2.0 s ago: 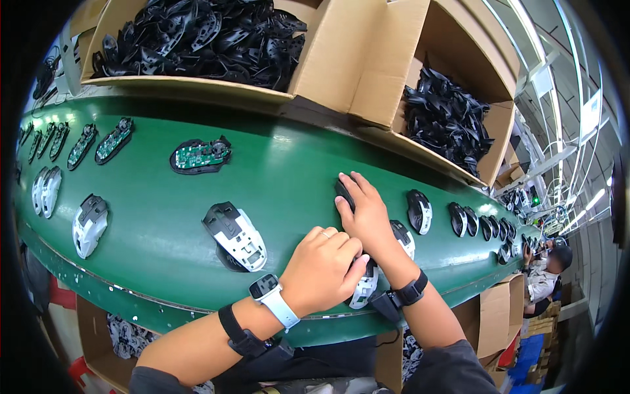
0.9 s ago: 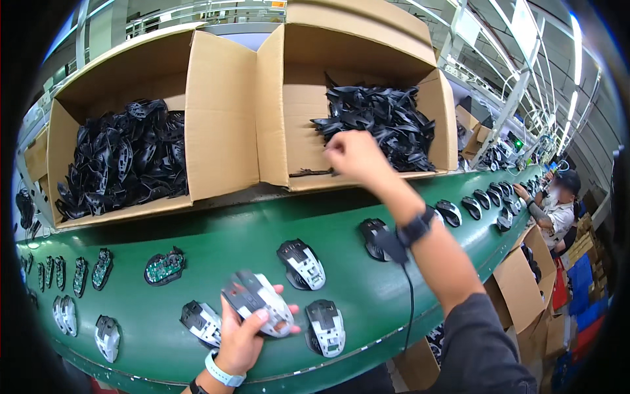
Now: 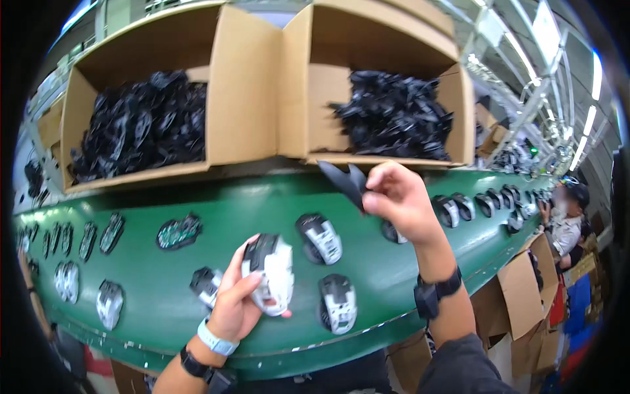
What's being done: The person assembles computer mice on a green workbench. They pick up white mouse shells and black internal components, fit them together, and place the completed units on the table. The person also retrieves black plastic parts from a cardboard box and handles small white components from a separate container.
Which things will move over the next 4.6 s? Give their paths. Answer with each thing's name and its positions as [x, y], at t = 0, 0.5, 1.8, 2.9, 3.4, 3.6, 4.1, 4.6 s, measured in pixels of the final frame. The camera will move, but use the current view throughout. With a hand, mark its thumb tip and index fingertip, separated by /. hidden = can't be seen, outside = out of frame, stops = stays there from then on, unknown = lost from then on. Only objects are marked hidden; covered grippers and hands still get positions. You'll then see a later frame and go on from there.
white and black mouse shell: [269, 273] [276, 282] [287, 275] [289, 224] [291, 211] [275, 201] [263, 226] [279, 225]
mouse base with green circuit board: [179, 231] [179, 231] [179, 231] [179, 231] [262, 235] [240, 236] hidden hidden
black plastic side panel: [345, 183] [310, 286] [275, 241] hidden hidden hidden hidden hidden
left hand: [254, 275]/[258, 237] [265, 276]/[275, 247] [244, 281]/[249, 267] [223, 253]/[220, 245] [260, 292]/[264, 273] [245, 277]/[245, 270] [202, 242]/[205, 248] [202, 247]/[202, 252]
right hand: [362, 198]/[359, 186] [303, 306]/[303, 282] [279, 308]/[303, 238] [290, 226]/[283, 210] [289, 209]/[290, 197] [269, 209]/[266, 189] [258, 238]/[251, 213] [312, 135]/[311, 135]

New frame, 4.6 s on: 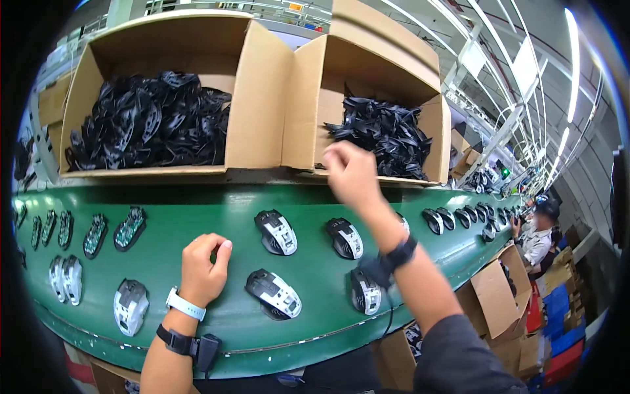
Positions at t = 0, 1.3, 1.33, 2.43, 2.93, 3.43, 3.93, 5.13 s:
white and black mouse shell: [365, 291] [344, 268] [339, 261] [315, 274] [312, 276] [312, 264] [302, 269] [302, 246]
black plastic side panel: hidden [389, 207] [389, 211] [344, 270] [338, 275] [332, 282] hidden hidden
left hand: [226, 244]/[224, 250] [341, 294]/[345, 263] [335, 287]/[336, 255] [318, 299]/[327, 265] [312, 296]/[322, 262] [319, 297]/[283, 247] [261, 271]/[270, 249] [297, 279]/[296, 268]
right hand: [330, 155]/[327, 155] [403, 218]/[393, 205] [400, 218]/[391, 207] [334, 291]/[334, 266] [328, 298]/[333, 275] [326, 304]/[324, 229] [321, 295]/[339, 223] [328, 248]/[318, 217]

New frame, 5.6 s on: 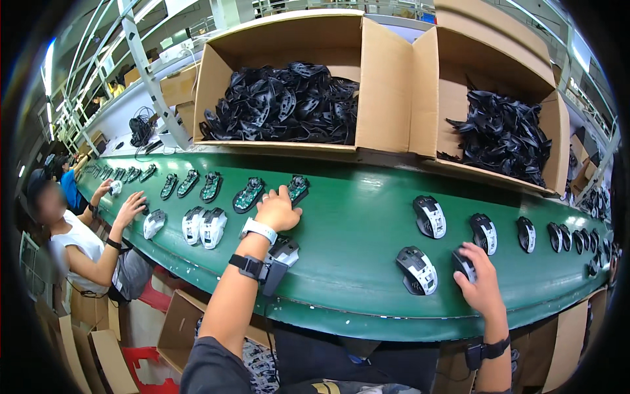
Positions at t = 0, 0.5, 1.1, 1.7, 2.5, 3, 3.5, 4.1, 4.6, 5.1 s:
white and black mouse shell: [464, 265] [474, 274] [476, 267] [476, 267] [476, 267] [486, 258] [378, 210] [402, 207] stops
white and black mouse shell: [416, 270] [416, 270] [416, 270] [416, 270] [416, 270] [416, 270] [416, 270] [416, 270] [418, 241] [419, 252]
mouse base with green circuit board: [295, 190] [358, 211] [364, 211] [364, 211] [364, 211] [377, 213] [376, 225] hidden hidden hidden
left hand: [296, 212]/[280, 195] [379, 258]/[380, 243] [396, 314]/[396, 303] [385, 328]/[386, 317] [382, 269]/[380, 264] [391, 263]/[387, 241] [400, 281]/[397, 277] [339, 254]/[332, 258] [416, 244]/[408, 221] [418, 268]/[419, 231]
right hand: [457, 274]/[462, 248] [470, 285]/[485, 261] [389, 327]/[403, 286] [333, 345]/[310, 318] [396, 315]/[392, 297] [478, 263]/[482, 241] [378, 216]/[370, 199] [417, 222]/[423, 202] [432, 251]/[441, 227] [461, 160]/[461, 149]

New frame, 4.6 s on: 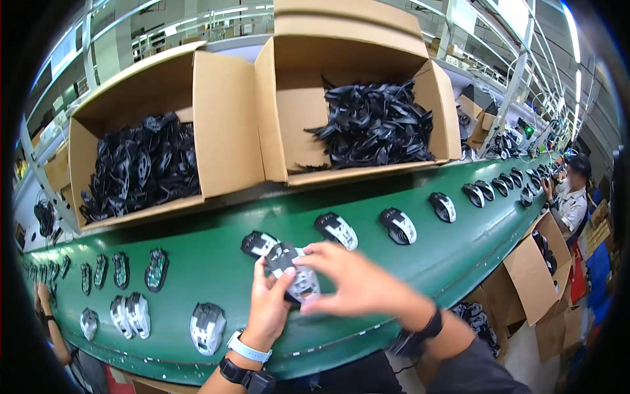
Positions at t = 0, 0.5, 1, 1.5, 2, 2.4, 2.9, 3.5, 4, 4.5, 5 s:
white and black mouse shell: [292, 273] [299, 288] [286, 279] [281, 272] [282, 275] [291, 266] [302, 289] [326, 293] [285, 275] [229, 253] [240, 249]
white and black mouse shell: [207, 328] [207, 328] [207, 328] [207, 328] [207, 328] [207, 328] [207, 328] [207, 328] [207, 328] [207, 328] [253, 321]
mouse base with green circuit board: [156, 269] [156, 269] [156, 269] [156, 269] [156, 269] [156, 269] [156, 269] [173, 261] [225, 254] hidden hidden
black plastic side panel: hidden hidden [334, 130] [301, 260] [301, 267] [297, 283] hidden hidden hidden hidden hidden
left hand: [294, 275]/[282, 253] [300, 302]/[294, 260] [288, 286]/[277, 253] [276, 269]/[278, 252] [296, 282]/[280, 254] [292, 298]/[266, 251] [277, 314]/[284, 289] [184, 275]/[168, 265] [216, 273]/[204, 251] [189, 268]/[181, 249] [265, 342]/[238, 315]
right hand: [310, 280]/[311, 252] [333, 165]/[331, 154] [341, 135]/[345, 130] [300, 269]/[296, 228] [300, 280]/[294, 237] [301, 289]/[295, 232] [305, 314]/[308, 253] [319, 314]/[311, 283] [269, 283]/[256, 262] [219, 265]/[208, 249] [332, 151]/[327, 148]

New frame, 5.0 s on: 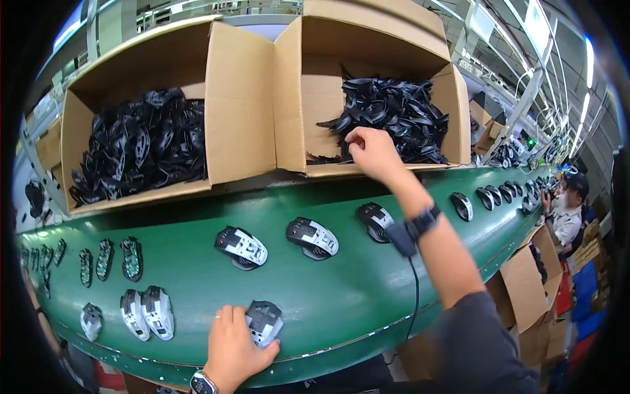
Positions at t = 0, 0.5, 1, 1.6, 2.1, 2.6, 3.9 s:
white and black mouse shell: [262, 323] [286, 260] [285, 271] [280, 269] [291, 278] [286, 269] [436, 342]
black plastic side panel: hidden [328, 126] [321, 260] [300, 276] [304, 292] hidden hidden
left hand: [272, 344]/[243, 315] [285, 278]/[277, 245] [290, 290]/[284, 251] [298, 303]/[282, 250] [301, 315]/[286, 259] [259, 293]/[268, 270] [178, 317]/[153, 301]
right hand: [349, 147]/[343, 143] [336, 121]/[337, 112] [330, 261]/[332, 239] [297, 288]/[292, 263] [297, 303]/[288, 244] [284, 304]/[292, 239] [435, 340]/[439, 338]

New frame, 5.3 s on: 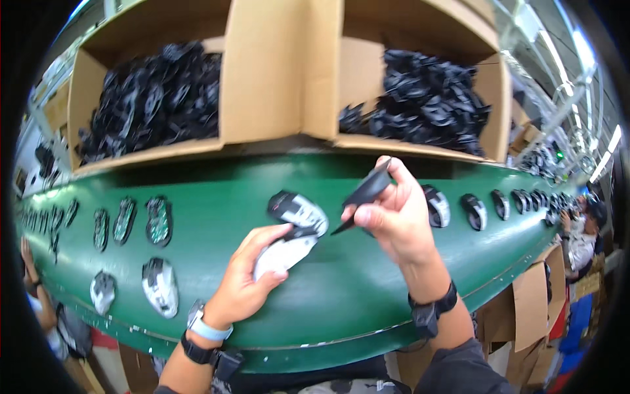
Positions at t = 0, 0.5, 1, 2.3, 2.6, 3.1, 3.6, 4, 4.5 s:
white and black mouse shell: [285, 253] [276, 257] [284, 266] [371, 371] [438, 347] hidden hidden hidden hidden
white and black mouse shell: [159, 287] [159, 287] [159, 287] [159, 287] [159, 287] [182, 285] [305, 280] [291, 265] [289, 265]
black plastic side panel: [364, 192] [295, 260] [300, 281] hidden hidden hidden hidden hidden hidden
left hand: [287, 273]/[287, 231] [292, 284]/[280, 229] [302, 310]/[295, 253] [327, 377]/[339, 346] [320, 382]/[319, 368] [208, 312]/[176, 287] [296, 299]/[297, 270] [284, 280]/[280, 247] [275, 272]/[276, 247]
right hand: [357, 214]/[366, 160] [285, 284]/[297, 224] [286, 304]/[291, 208] outside/[412, 356] [441, 343]/[441, 345] [499, 288]/[504, 286] [382, 116]/[386, 115] [386, 130]/[384, 123] [400, 102]/[399, 103]

